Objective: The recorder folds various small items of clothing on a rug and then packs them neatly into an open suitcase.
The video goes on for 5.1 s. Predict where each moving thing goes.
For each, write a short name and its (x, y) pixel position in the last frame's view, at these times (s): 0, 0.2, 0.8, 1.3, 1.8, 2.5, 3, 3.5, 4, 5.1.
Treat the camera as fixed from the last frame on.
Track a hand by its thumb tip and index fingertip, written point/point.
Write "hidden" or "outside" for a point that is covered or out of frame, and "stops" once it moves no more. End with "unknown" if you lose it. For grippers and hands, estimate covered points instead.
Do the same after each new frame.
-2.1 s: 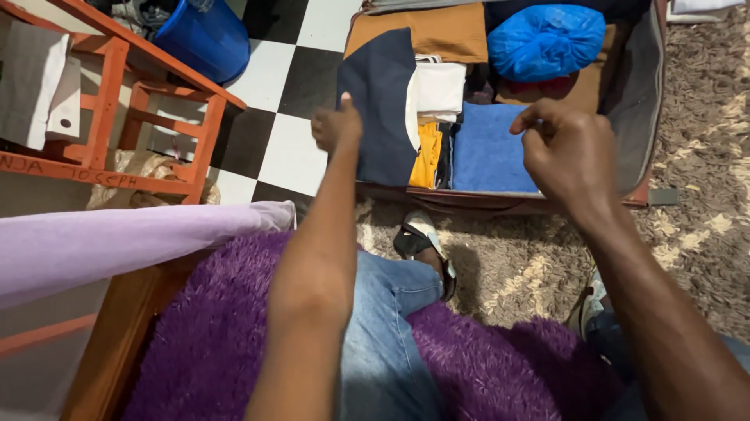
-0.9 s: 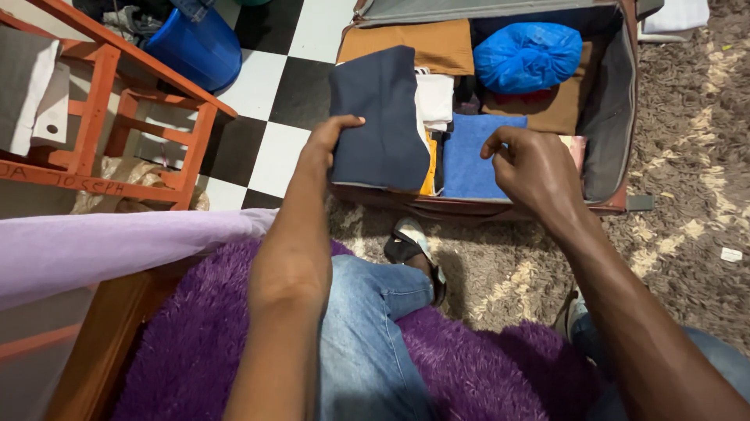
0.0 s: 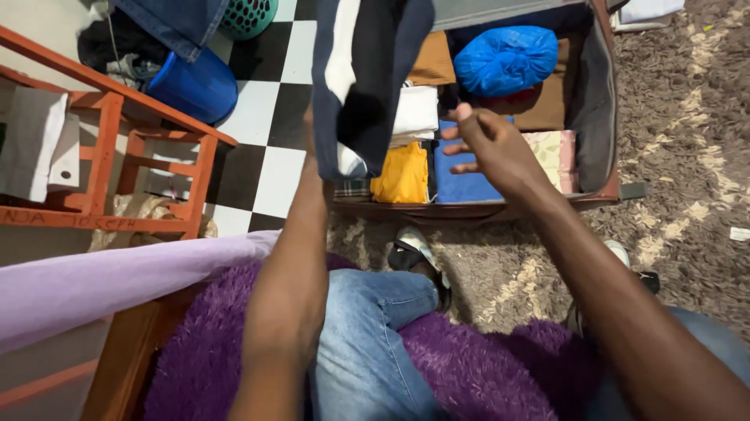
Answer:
navy and white sweater: (343, 82) (404, 97) (491, 101) (502, 147) (468, 146) (430, 142) (428, 142) (392, 175) stops
black folded garment: (373, 76) (434, 107) (498, 108) (471, 104) (421, 108) (395, 127) (387, 121) (396, 125) (566, 174) (563, 167)
left hand: (323, 91)/(342, 93) (370, 94)/(394, 81) (447, 64)/(467, 58) (479, 111)/(463, 76) (403, 106)/(420, 107) (376, 122)/(378, 127) (383, 125)/(346, 108) (400, 133)/(381, 136) (533, 198)/(535, 165) (505, 149)/(507, 128)
right hand: (459, 112)/(450, 123) (482, 95)/(453, 99) (506, 96)/(487, 82) (500, 109)/(495, 117) (538, 101)/(523, 101) (494, 125)/(486, 130) (484, 141)/(507, 133) (436, 151)/(439, 153) (607, 145)/(547, 139) (595, 169)/(604, 145)

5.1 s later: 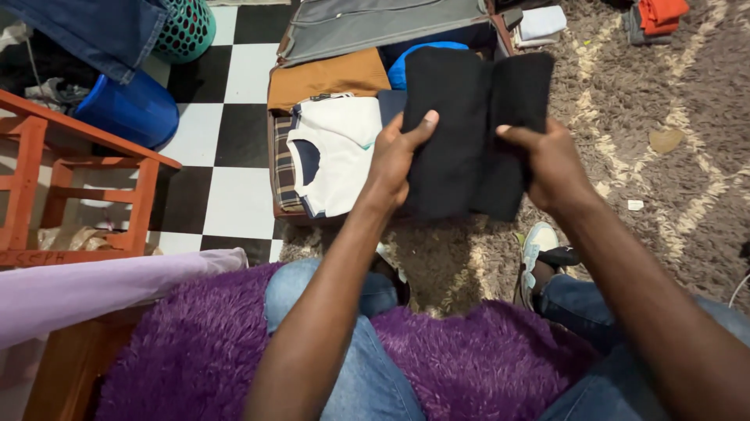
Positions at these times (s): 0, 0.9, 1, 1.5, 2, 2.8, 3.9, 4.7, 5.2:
black folded garment: (478, 132) (471, 140) (467, 143) (506, 129) (543, 129) (658, 395) (632, 398) (622, 383) outside
left hand: (434, 118)/(436, 107) (430, 124)/(422, 119) (442, 129)/(421, 118) (497, 181)/(485, 138) (500, 186)/(493, 143) (551, 333)/(548, 287) (565, 333)/(561, 330) (542, 320)/(566, 317) outside/(724, 405)
right hand: (500, 130)/(506, 117) (499, 136)/(498, 123) (483, 138)/(487, 125) (490, 117)/(486, 116) (585, 89)/(546, 87) outside (740, 372)/(714, 387) (728, 357)/(691, 346) outside

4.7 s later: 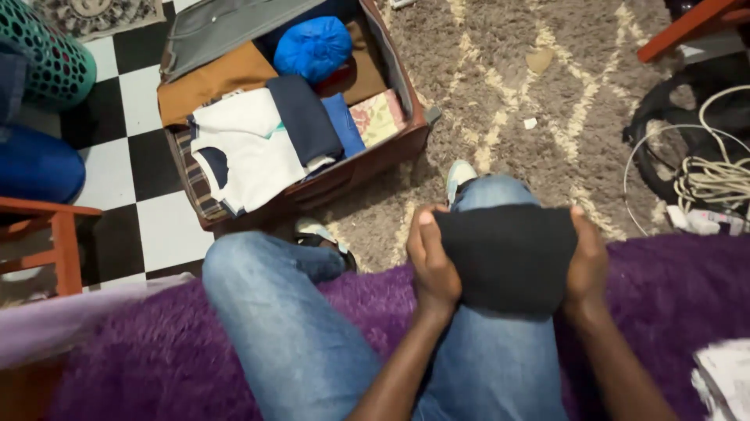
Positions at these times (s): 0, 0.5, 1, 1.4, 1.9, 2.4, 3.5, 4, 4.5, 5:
black folded garment: (506, 257) (516, 269) (512, 262) (522, 257) (527, 248) (573, 258) (518, 305) (530, 308) (524, 294) (528, 308)
left hand: (420, 219)/(444, 214) (523, 250)/(523, 218) (485, 230)/(481, 202) (460, 225)/(457, 212) (408, 223)/(441, 206) (474, 297)/(469, 237) (495, 281)/(470, 245) (449, 289)/(449, 255) (433, 326)/(432, 320) (528, 287)/(526, 261)
right hand: (583, 214)/(559, 216) (568, 266)/(538, 210) (543, 229)/(527, 202) (599, 207)/(559, 206) (616, 223)/(578, 219) (635, 291)/(671, 237) (557, 259)/(549, 236) (625, 271)/(598, 254) (596, 347)/(614, 323) (556, 281)/(545, 251)

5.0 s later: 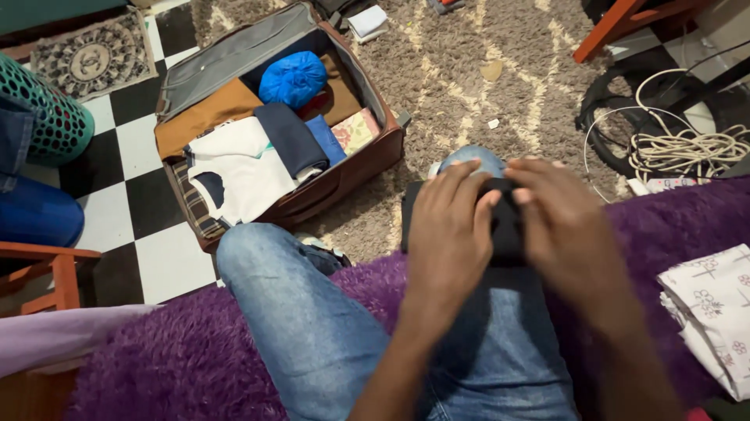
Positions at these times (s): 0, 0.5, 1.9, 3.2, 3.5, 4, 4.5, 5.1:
black folded garment: (502, 222) (487, 226) (539, 192) (509, 241) (508, 238) (526, 241) (516, 256) (522, 250)
left hand: (500, 205)/(496, 186) (479, 217)/(454, 183) (454, 212)/(448, 189) (487, 210)/(462, 194) (457, 221)/(397, 204) (444, 272)/(437, 226) (423, 282)/(432, 263) (543, 266)/(533, 209)
right hand: (520, 195)/(509, 174) (505, 201)/(510, 182) (598, 215)/(634, 176) (543, 190)/(527, 205) (573, 210)/(548, 227) (595, 275)/(609, 221) (589, 306)/(594, 252) (497, 262)/(496, 206)

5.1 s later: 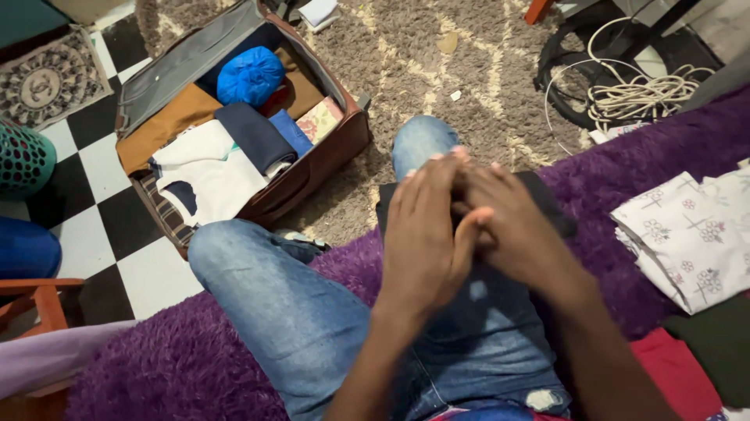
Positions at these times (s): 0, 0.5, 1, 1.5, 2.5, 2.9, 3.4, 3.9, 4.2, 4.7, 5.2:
black folded garment: (475, 208) (450, 218) (502, 215) (609, 268) (599, 270) (665, 314) outside outside outside outside outside
left hand: (491, 217)/(472, 165) (427, 208)/(380, 182) (443, 173)/(428, 181) (590, 180)/(567, 188) (581, 191)/(564, 196) (686, 216)/(655, 213) outside outside outside outside outside
right hand: (458, 227)/(446, 173) (498, 182)/(511, 169) (596, 211)/(559, 214) (673, 312)/(651, 295) (643, 310)/(670, 303) (709, 398)/(686, 345) outside outside outside outside outside

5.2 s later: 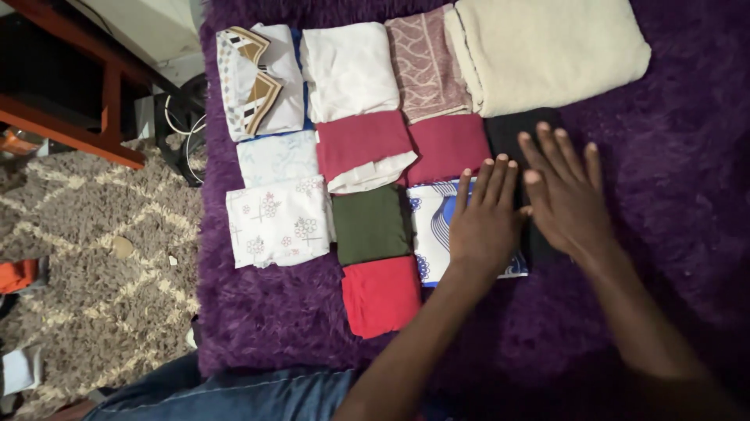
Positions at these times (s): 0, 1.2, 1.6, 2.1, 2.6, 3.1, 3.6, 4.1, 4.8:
left hand: (523, 210)/(512, 162) (515, 175)/(500, 127) (249, 239)/(286, 182) outside outside outside outside outside outside
right hand: (530, 174)/(524, 136) (521, 204)/(541, 165) (464, 199)/(398, 169) (95, 369)/(56, 396) outside outside outside outside outside

